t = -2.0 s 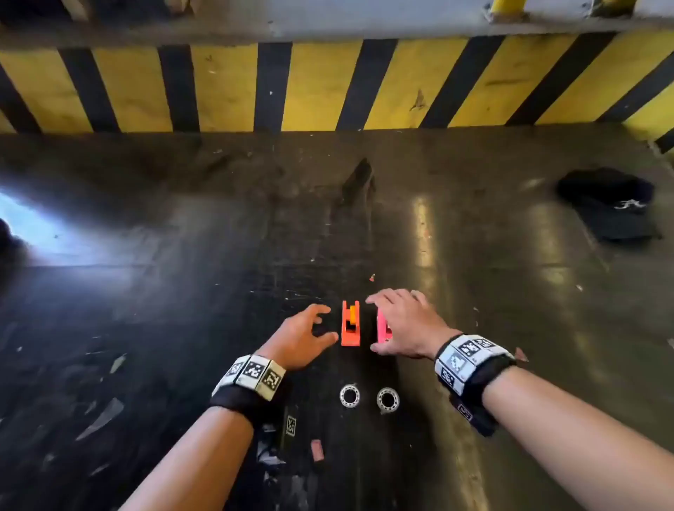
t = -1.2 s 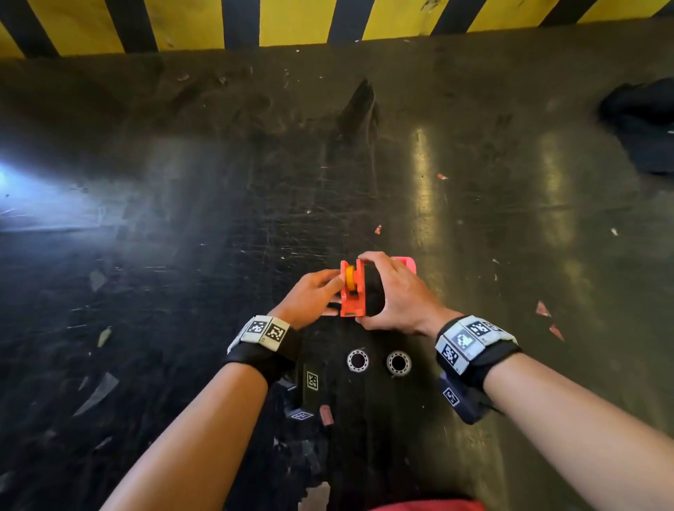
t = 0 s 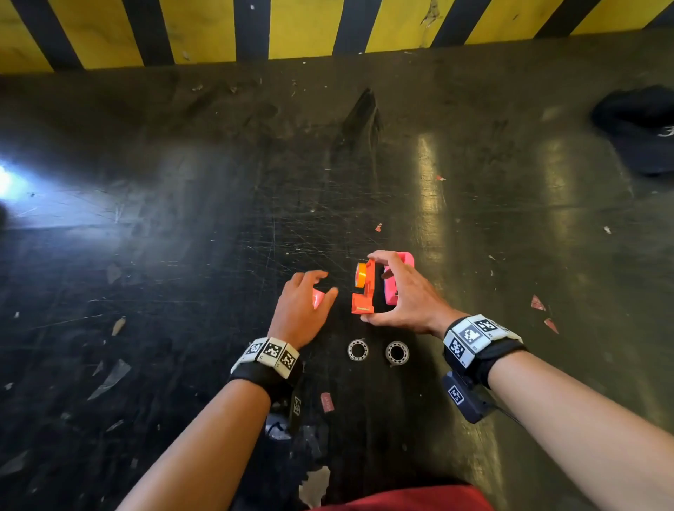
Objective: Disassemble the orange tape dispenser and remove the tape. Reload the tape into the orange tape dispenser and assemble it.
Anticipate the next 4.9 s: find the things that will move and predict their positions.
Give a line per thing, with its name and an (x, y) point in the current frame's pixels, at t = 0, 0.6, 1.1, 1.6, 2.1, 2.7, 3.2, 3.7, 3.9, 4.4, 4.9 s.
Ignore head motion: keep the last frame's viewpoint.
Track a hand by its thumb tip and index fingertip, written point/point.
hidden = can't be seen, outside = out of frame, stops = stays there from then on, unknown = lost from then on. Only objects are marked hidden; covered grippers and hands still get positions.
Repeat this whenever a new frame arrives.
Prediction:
orange tape dispenser: (365, 291) (377, 288) (379, 292) (385, 293) (370, 298) (369, 295) (372, 288) (369, 291) (368, 294) (361, 294) (366, 292)
orange dispenser side cover: (317, 298) (314, 321) (308, 357) (308, 357) (308, 357) (308, 357) (317, 306) (357, 300) (355, 312) (358, 327) (365, 322)
yellow tape roll: (360, 275) (331, 313) (330, 331) (328, 349) stops
white tape roll: (358, 350) (358, 350) (358, 350) (357, 284) (357, 282) (367, 278) (370, 272) (368, 275) (367, 278) (362, 279) (368, 276)
left hand: (335, 290)/(324, 271) (341, 317)/(340, 300) (373, 353)/(349, 329) (362, 295)/(353, 274) (355, 296)/(354, 268) (349, 285)/(336, 254) (324, 304)/(307, 290) (351, 274)/(349, 250) (350, 277)/(348, 253) (352, 283)/(350, 257) (360, 283)/(354, 266)
right hand: (363, 320)/(370, 258) (377, 317)/(380, 258) (378, 321)/(384, 260) (385, 320)/(388, 260) (371, 328)/(371, 262) (369, 324)/(370, 269) (373, 315)/(372, 261) (371, 318)/(370, 264) stops

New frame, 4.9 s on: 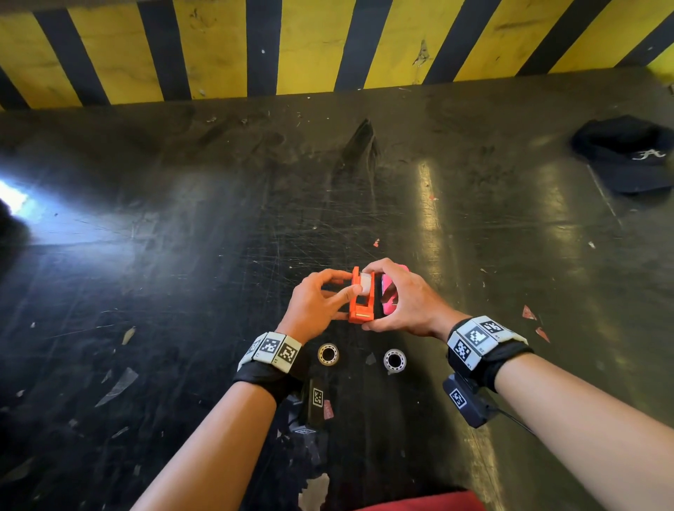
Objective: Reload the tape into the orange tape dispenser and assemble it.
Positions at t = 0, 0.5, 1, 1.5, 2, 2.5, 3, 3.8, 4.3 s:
orange tape dispenser: (363, 298) (366, 301) (369, 302) (365, 305) (362, 311) (362, 314) (364, 315) (363, 311) (367, 310)
orange dispenser side cover: (354, 293) (357, 299) (363, 296) (358, 300) (353, 308) (352, 311) (351, 308) (350, 304) (356, 304)
white tape roll: (365, 283) (366, 287) (369, 286) (365, 290) (363, 296) stops
left hand: (358, 289)/(353, 275) (363, 283)/(367, 275) (367, 289)/(368, 289) (359, 293)/(360, 273) (361, 290)/(361, 283) (359, 291)/(356, 286) (363, 301)/(359, 295) (362, 339)/(361, 335) (359, 343)/(366, 337)
right hand: (366, 327)/(366, 275) (371, 331)/(369, 275) (370, 331)/(368, 264) (367, 334)/(366, 280) (366, 341)/(362, 284) stops

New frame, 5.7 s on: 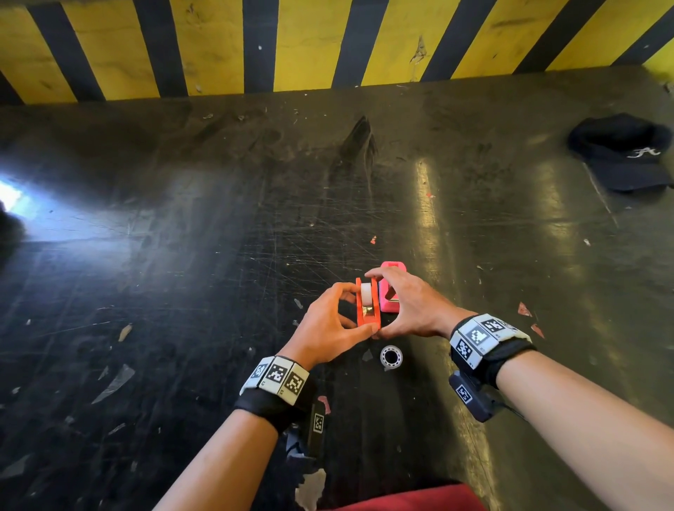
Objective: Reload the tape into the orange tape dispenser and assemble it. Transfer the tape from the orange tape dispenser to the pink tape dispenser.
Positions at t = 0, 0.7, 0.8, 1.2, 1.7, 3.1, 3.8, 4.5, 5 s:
orange tape dispenser: (369, 305) (369, 305) (369, 305) (367, 307) (361, 285) (367, 277) stops
orange dispenser side cover: (359, 301) (360, 303) (359, 303) (358, 302) (355, 277) hidden hidden (366, 273) (366, 273)
white tape roll: (366, 294) (368, 293) (367, 294) (364, 295) (360, 277) hidden hidden (367, 273) (367, 273)
white tape roll: hidden hidden hidden hidden (394, 279) (382, 281) (369, 280) (370, 296) (364, 335)
clear plastic tape spindle: hidden hidden hidden hidden hidden hidden hidden (378, 297) (400, 299)
left hand: (376, 328)/(360, 288) (370, 333)/(361, 286) (370, 333)/(356, 282) (366, 336)/(357, 279) (360, 309)/(351, 262) (384, 296)/(383, 270) (370, 296)/(370, 270) (371, 310)/(369, 285) (367, 345)/(365, 325)
right hand: (373, 335)/(368, 274) (378, 336)/(370, 275) (377, 337)/(370, 275) (378, 340)/(370, 274) (397, 315)/(392, 258) (396, 332)/(392, 269) (395, 299)/(402, 248) (376, 298)/(377, 297) (398, 300)/(406, 303)

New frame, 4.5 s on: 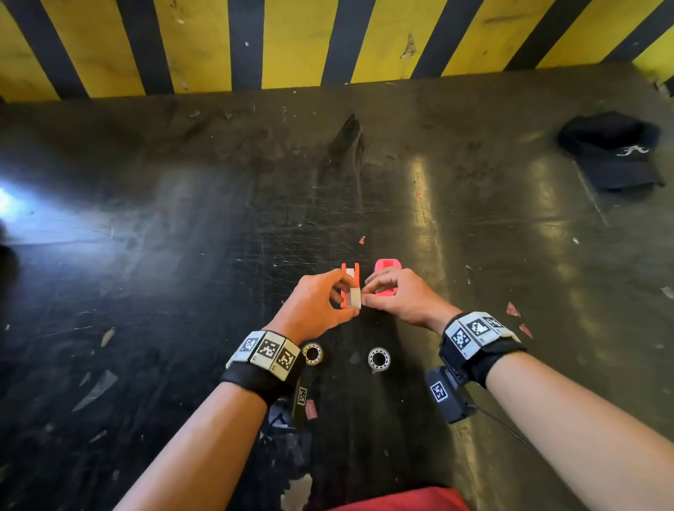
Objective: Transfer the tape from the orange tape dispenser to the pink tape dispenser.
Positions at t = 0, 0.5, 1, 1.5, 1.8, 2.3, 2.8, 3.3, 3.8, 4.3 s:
pink tape dispenser: (388, 275) (388, 275) (388, 275) (388, 275) (388, 275) (388, 275) (388, 275) (388, 275) (377, 294) (373, 301)
white tape roll: (379, 359) (379, 359) (379, 359) (375, 315) (374, 302) (375, 300) (374, 302) (363, 293) (375, 279) (371, 288)
white tape roll: (355, 298) (350, 338) (351, 367) stops
clear plastic tape spindle: (364, 299) (387, 300) (392, 305) (396, 305) (383, 302) (381, 300) (380, 302) hidden hidden hidden
left hand: (356, 313)/(355, 287) (353, 348)/(351, 328) (369, 373)/(362, 340) (379, 322)/(374, 306) (374, 305)/(373, 289) (376, 302)/(370, 289) (375, 304)/(371, 290) (363, 296)/(367, 280) (373, 282)/(376, 268) (370, 292)/(372, 273)
right hand: (362, 300)/(363, 299) (385, 302)/(393, 304) (395, 309)/(399, 312) (402, 306)/(404, 308) (384, 304)/(385, 306) (381, 300)/(380, 301) (380, 302)/(379, 302) (391, 323)/(390, 256) (378, 327)/(375, 265) (372, 338)/(370, 267)

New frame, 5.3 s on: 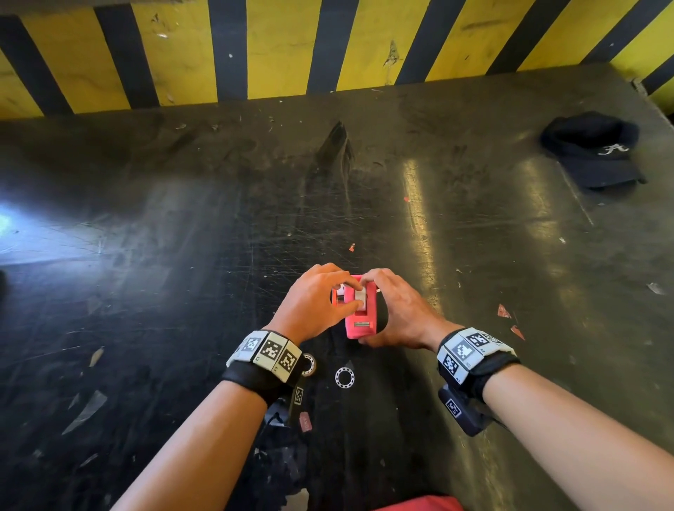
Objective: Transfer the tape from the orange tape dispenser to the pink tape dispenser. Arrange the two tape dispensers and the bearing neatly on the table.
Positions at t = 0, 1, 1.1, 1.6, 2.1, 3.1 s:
pink tape dispenser: (361, 308) (362, 303) (363, 303) (376, 291) (372, 292) (370, 281)
yellow tape roll: (307, 365) (307, 365) (307, 365) (307, 365) (307, 359) (280, 314)
white tape roll: (360, 298) (361, 296) (362, 296) (377, 285) (374, 287) (371, 284)
white tape roll: (344, 377) (344, 377) (344, 377) (344, 377) (344, 377) (308, 307)
left hand: (360, 303)/(359, 289) (360, 328)/(360, 322) (361, 329)/(360, 322) (330, 326)/(330, 297) (317, 370)/(320, 331) (287, 322)/(285, 305)
right hand: (361, 343)/(359, 283) (357, 340)/(362, 287) (358, 338)/(363, 285) (376, 326)/(375, 259) (374, 325)/(373, 264) (303, 318)/(301, 300)

